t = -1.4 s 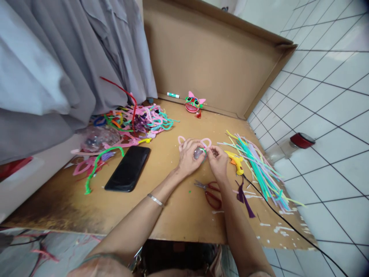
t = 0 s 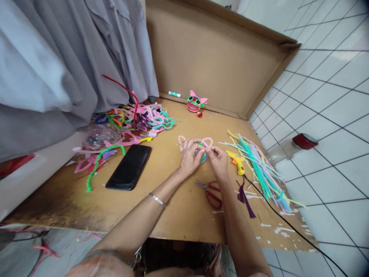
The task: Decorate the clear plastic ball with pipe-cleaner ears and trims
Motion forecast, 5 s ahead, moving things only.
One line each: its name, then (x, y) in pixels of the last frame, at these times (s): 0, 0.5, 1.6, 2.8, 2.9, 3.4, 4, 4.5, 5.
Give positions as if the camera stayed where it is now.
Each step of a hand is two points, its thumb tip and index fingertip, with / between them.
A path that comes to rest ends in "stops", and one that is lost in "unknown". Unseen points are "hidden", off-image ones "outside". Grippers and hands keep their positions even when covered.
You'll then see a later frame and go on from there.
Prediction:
left hand: (204, 149)/(203, 152) (202, 157)/(203, 148) (206, 157)/(212, 155) (207, 158)/(207, 154) (206, 159)/(207, 154) (205, 159)/(208, 149) (204, 158)/(206, 150) stops
right hand: (207, 149)/(205, 153) (211, 148)/(209, 151) (214, 150)/(212, 152) (213, 151)/(210, 152) (212, 151)/(209, 153) (212, 151)/(209, 153) (211, 151)/(207, 153) (211, 151)/(207, 153) (218, 151)/(213, 150)

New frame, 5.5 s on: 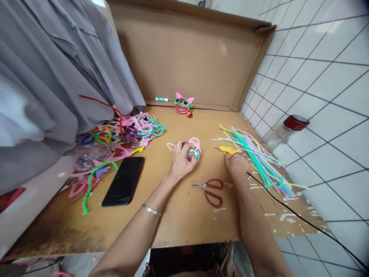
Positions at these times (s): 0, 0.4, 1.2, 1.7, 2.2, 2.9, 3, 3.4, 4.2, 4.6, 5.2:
yellow hot glue gun: (231, 152) (231, 152) (217, 144) (217, 144) (216, 143) (216, 143) (216, 143) (217, 143) (222, 153) (229, 158) (229, 158)
left hand: (192, 157)/(194, 150) (191, 156)/(187, 144) (190, 155)/(192, 148) (191, 155)/(192, 148) (191, 156)/(192, 148) (191, 155)/(192, 148) (191, 155)/(192, 148) (192, 156)/(192, 148) (191, 155)/(188, 149) stops
right hand: (227, 154)/(237, 156) (229, 155)/(237, 155) (214, 151)/(221, 148) (214, 151)/(220, 147) (216, 151)/(220, 148) (218, 151)/(219, 149) (218, 151)/(220, 149) (217, 151)/(220, 148) (220, 150)/(223, 151) (199, 145)/(198, 146) (199, 146)/(198, 148)

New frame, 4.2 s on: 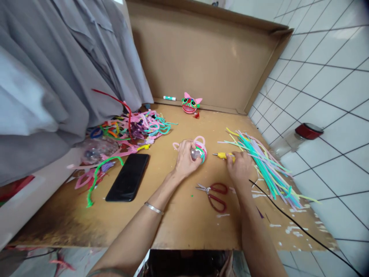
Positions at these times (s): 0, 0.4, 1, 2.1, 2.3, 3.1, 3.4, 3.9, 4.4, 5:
yellow hot glue gun: (228, 157) (236, 162) stops
left hand: (197, 156)/(195, 150) (198, 156)/(196, 151) (198, 156)/(196, 151) (199, 155)/(196, 150) (199, 155)/(196, 149) (203, 155)/(203, 151) (205, 158)/(208, 152) (204, 158)/(207, 152) (204, 159)/(205, 155) (203, 159)/(204, 154)
right hand: (227, 153)/(229, 155) (206, 147)/(205, 148) (206, 148)/(204, 149) (206, 148)/(204, 150) (206, 148)/(205, 151) (208, 147)/(208, 149) (210, 148)/(211, 149) (213, 151)/(210, 149) (213, 152)/(212, 153) (210, 153)/(209, 155)

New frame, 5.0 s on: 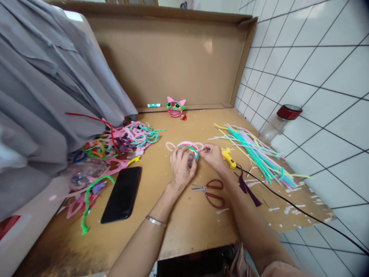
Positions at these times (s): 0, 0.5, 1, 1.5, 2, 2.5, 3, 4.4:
left hand: (194, 159)/(194, 155) (194, 159)/(193, 155) (193, 158)/(193, 155) (194, 159)/(194, 155) (196, 160)/(201, 153) (197, 162)/(203, 154) stops

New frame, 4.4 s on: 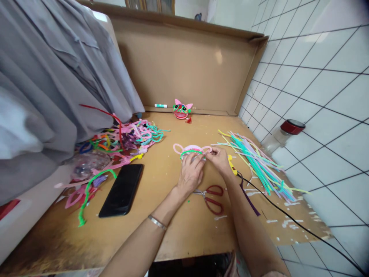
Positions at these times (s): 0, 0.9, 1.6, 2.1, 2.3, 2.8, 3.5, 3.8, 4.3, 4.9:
left hand: (200, 167)/(207, 161) (200, 168)/(206, 163) (200, 161)/(202, 156) (200, 160)/(200, 150) (199, 161)/(199, 150) (199, 161)/(201, 158) (199, 162)/(204, 158) stops

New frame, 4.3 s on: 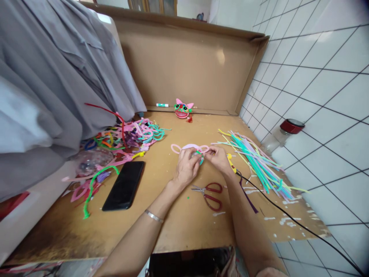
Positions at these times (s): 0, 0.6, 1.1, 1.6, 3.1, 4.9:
left hand: (199, 160)/(203, 155) (199, 161)/(204, 158) (199, 161)/(204, 158) (199, 160)/(202, 158) (205, 149)/(199, 146) unknown

